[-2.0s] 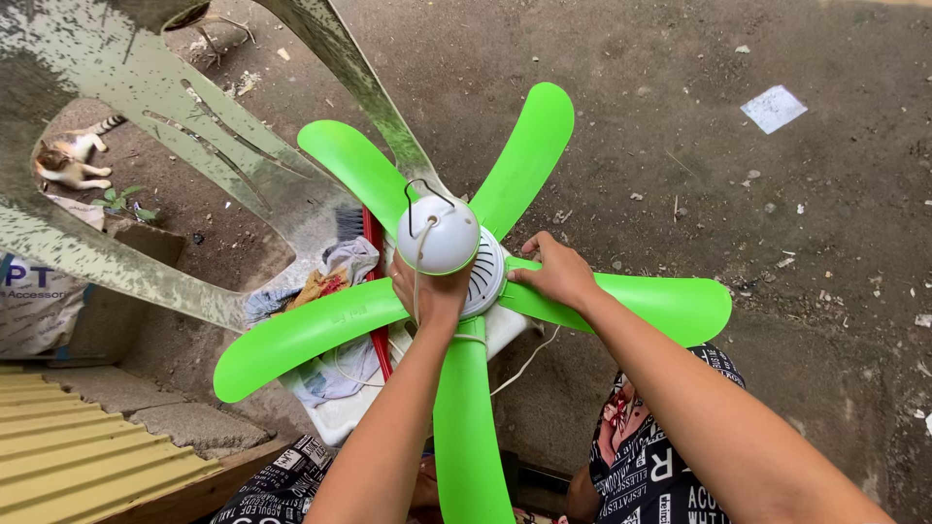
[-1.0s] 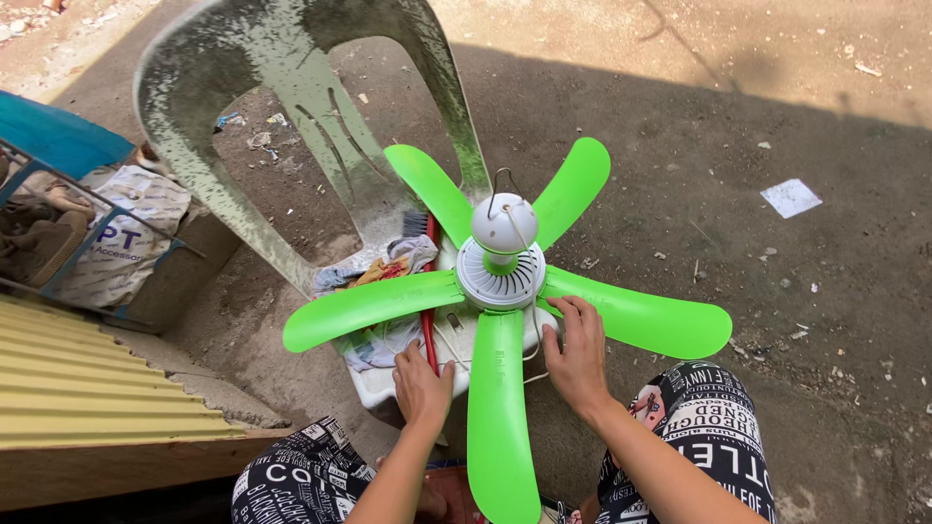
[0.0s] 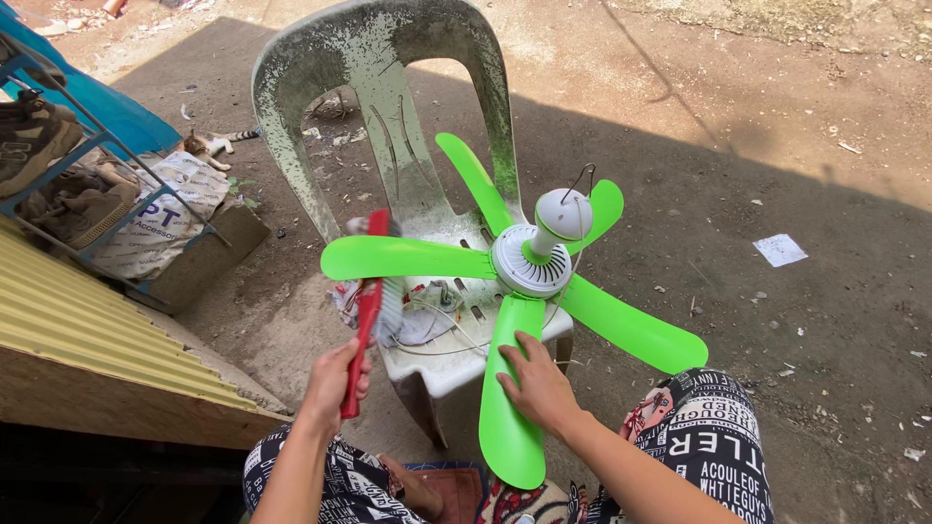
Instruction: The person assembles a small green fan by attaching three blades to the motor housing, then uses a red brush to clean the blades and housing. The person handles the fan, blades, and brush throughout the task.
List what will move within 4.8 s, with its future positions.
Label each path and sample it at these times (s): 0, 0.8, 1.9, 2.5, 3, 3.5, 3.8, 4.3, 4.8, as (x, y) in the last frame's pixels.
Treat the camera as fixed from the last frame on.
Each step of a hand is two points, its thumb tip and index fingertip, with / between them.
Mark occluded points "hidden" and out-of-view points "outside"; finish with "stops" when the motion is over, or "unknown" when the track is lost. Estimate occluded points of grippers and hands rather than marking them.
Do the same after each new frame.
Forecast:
green five-blade fan with white motor housing: (532, 261) (519, 265) (512, 266) (519, 260) (519, 258) (525, 262) stops
red hand brush: (368, 309) (378, 253) (558, 282) (430, 302) (414, 319) stops
left hand: (353, 342)/(375, 347) (371, 337)/(397, 337) (533, 382)/(503, 333) (467, 314)/(438, 314) (495, 269)/(453, 233) (540, 262)/(515, 227) (539, 268)/(514, 228) (539, 271)/(515, 237) (521, 268)/(513, 250)
right hand: (500, 377)/(505, 347) (486, 365)/(488, 345) (570, 296)/(570, 325) (480, 354)/(486, 360) (530, 347)/(531, 364) (537, 349)/(525, 357) (546, 351)/(536, 359) (593, 277)/(600, 283) (579, 268)/(584, 275)

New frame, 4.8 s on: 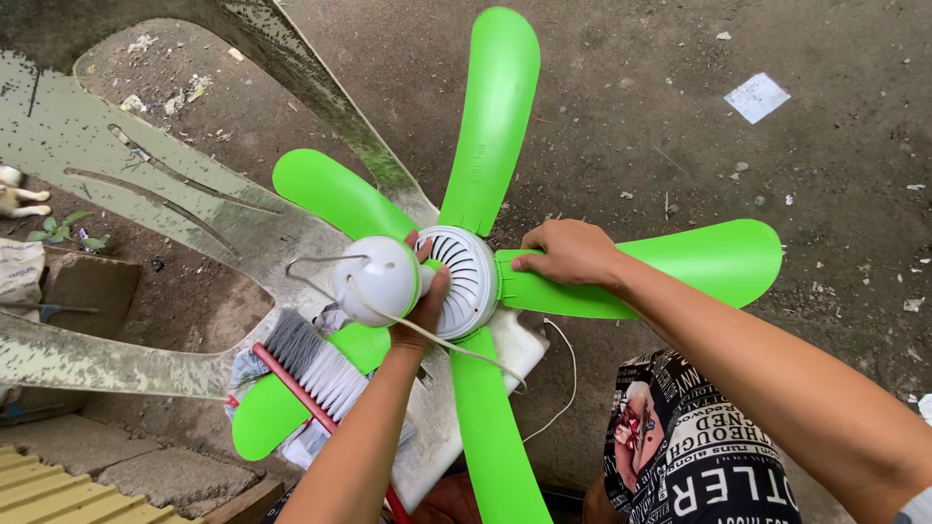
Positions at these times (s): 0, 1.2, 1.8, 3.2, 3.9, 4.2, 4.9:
green five-blade fan with white motor housing: (449, 282) (439, 293) (428, 317) (442, 267) (436, 283) stops
red hand brush: (323, 408) (323, 408) (337, 427) (425, 372) (542, 403) (501, 330) (557, 323)
left hand: (447, 277)/(431, 249) (444, 296)/(401, 259) (367, 404)/(283, 405) (247, 379)/(211, 383) (300, 210)/(316, 188) (399, 220)/(381, 195) (465, 254)/(382, 225)
right hand: (519, 266)/(529, 264) (496, 373)/(500, 331) (426, 519)/(423, 470) (450, 380)/(473, 419) (623, 426)/(650, 473) (553, 345)/(561, 399) (589, 357)/(586, 403)

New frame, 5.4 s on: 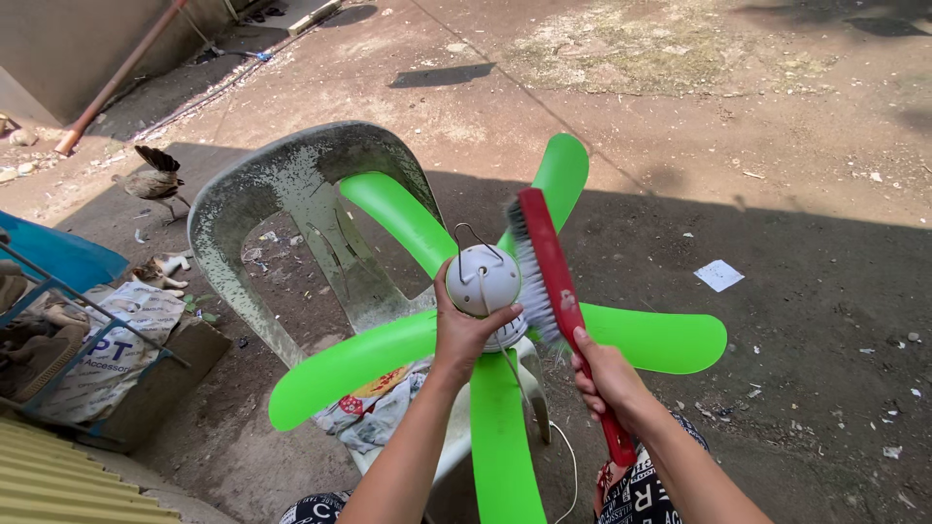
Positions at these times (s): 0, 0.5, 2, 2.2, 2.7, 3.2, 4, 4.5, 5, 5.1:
green five-blade fan with white motor housing: (488, 313) (478, 334) (466, 356) (464, 349) (476, 347) (486, 360) (491, 358) (492, 357) (486, 355) (493, 341)
red hand brush: (561, 301) (542, 307) (525, 305) (542, 301) (546, 348) (600, 411) (480, 383) (548, 422) (663, 380) (659, 383)
left hand: (519, 310)/(458, 259) (499, 338)/(440, 274) (474, 362)/(426, 299) (472, 352)/(424, 296) (495, 331)/(445, 288) (485, 302)/(457, 287) (493, 317)/(460, 305) (459, 301)/(464, 303) (504, 342)/(479, 338) (504, 326)/(476, 322)
right hand: (579, 329)/(576, 367) (570, 336)/(575, 380) (556, 312)/(592, 340) (578, 316)/(601, 354) (558, 373)/(566, 414) (630, 438)/(640, 481) (499, 414)/(506, 435) (602, 426)/(600, 431) (721, 431)/(713, 450) (689, 432)/(676, 444)

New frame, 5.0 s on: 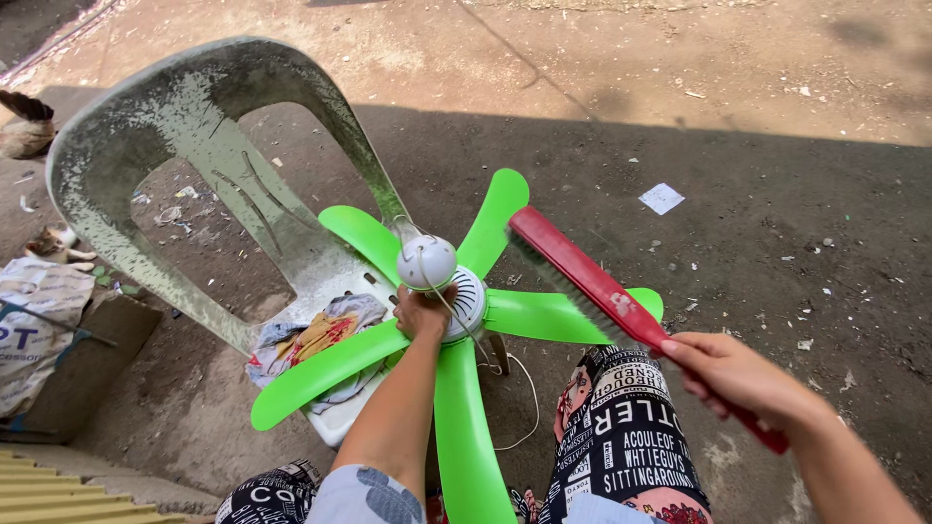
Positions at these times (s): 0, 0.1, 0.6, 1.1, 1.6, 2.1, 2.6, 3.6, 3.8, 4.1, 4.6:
green five-blade fan with white motor housing: (444, 301) (449, 286) (426, 226) (353, 144) (327, 176) (333, 176) (339, 175) (314, 200) (323, 177) (317, 209) (341, 205)
red hand brush: (615, 306) (610, 309) (710, 167) (561, 194) (364, 215) (447, 152) (436, 255) (385, 159) (310, 287) (399, 111) (379, 161)
left hand: (461, 287)/(437, 287) (460, 271)/(431, 270) (414, 205)/(390, 214) (308, 118)/(359, 144) (272, 177)/(335, 159) (258, 169)/(320, 152) (244, 170)/(304, 151) (227, 176)/(290, 162) (216, 187)/(279, 169) (225, 189)/(287, 172) (258, 186)/(318, 173)
right hand: (668, 347)/(661, 365) (639, 351)/(628, 364) (719, 236)/(696, 239) (587, 260)/(553, 275) (434, 285)/(430, 280) (498, 251)/(494, 237) (498, 298)/(497, 272) (447, 226)/(444, 205) (399, 290)/(396, 271) (460, 186)/(452, 166) (443, 237)/(444, 210)

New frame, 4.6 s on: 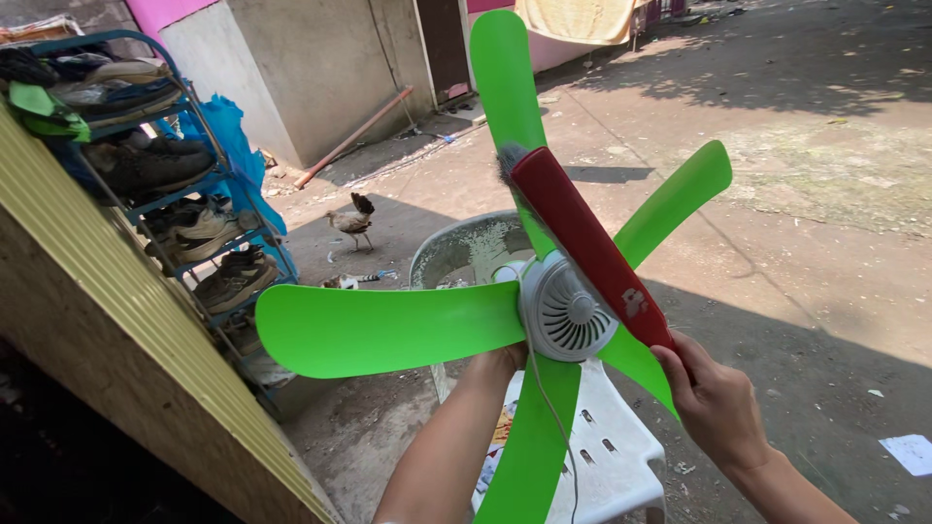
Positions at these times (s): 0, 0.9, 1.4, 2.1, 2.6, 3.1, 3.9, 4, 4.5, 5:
green five-blade fan with white motor housing: (568, 307) (551, 302) (491, 302) (490, 325) (514, 315) (538, 305) (474, 298) (483, 298) (472, 297) (498, 308)
red hand brush: (616, 285) (645, 260) (777, 340) (713, 163) (551, 237) (527, 330) (603, 444) (594, 432) (579, 431) (589, 420)
left hand: (508, 275)/(545, 278) (500, 278)/(535, 281) (477, 275)/(517, 274) (483, 279)/(522, 281) (471, 282)/(509, 282) (469, 286)/(508, 286) (444, 268)/(471, 282) (457, 272)/(478, 289) (448, 269)/(449, 281) (482, 279)/(472, 293)
right hand: (654, 358)/(655, 338) (668, 330)/(669, 322) (771, 410)/(771, 417) (722, 247)/(717, 263) (626, 293)/(628, 280) (600, 398)/(611, 385) (665, 481)/(684, 477) (646, 469)/(668, 467) (633, 444)/(620, 428) (607, 457)/(615, 454)

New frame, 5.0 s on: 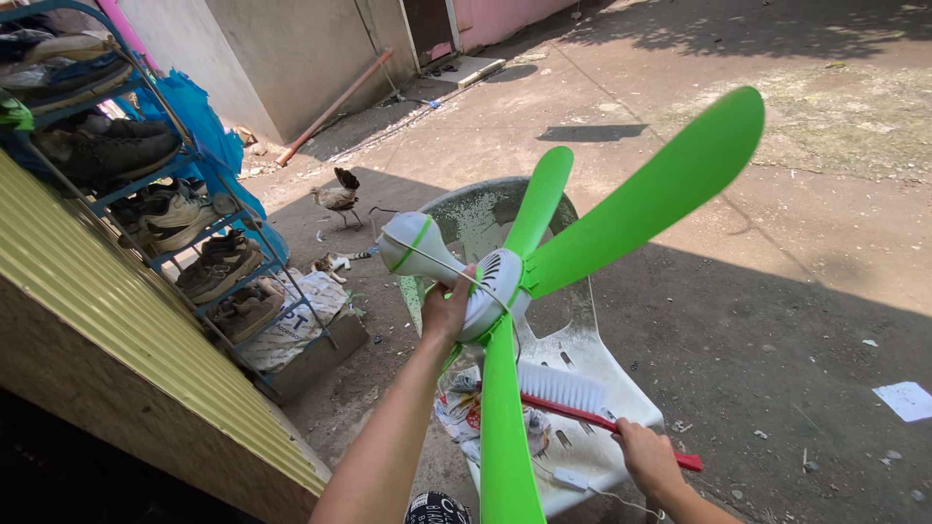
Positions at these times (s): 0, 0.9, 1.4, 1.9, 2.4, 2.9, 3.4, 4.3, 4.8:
green five-blade fan with white motor housing: (492, 295) (492, 335) (519, 382) (536, 427) stops
red hand brush: (590, 412) (487, 411) stops
white power cord with switch: (571, 477) (664, 373) (745, 387) (648, 334) (624, 353) (571, 396) (539, 383) (669, 411) (628, 316)
left hand: (472, 268)/(464, 282) (493, 319)/(474, 315) (534, 375)/(504, 348) (549, 429)/(509, 399) (616, 416)/(612, 431) (522, 360)/(538, 370) (489, 328)/(503, 332) (420, 391)/(425, 392) (523, 429)/(526, 425)
right hand: (613, 437)/(620, 432) (684, 394)/(690, 405) (761, 409)/(753, 428) (656, 338)/(634, 345) (621, 311)/(601, 313) (610, 373)/(598, 369) (546, 443)/(545, 419) (797, 411)/(804, 418) (644, 302)/(632, 307)

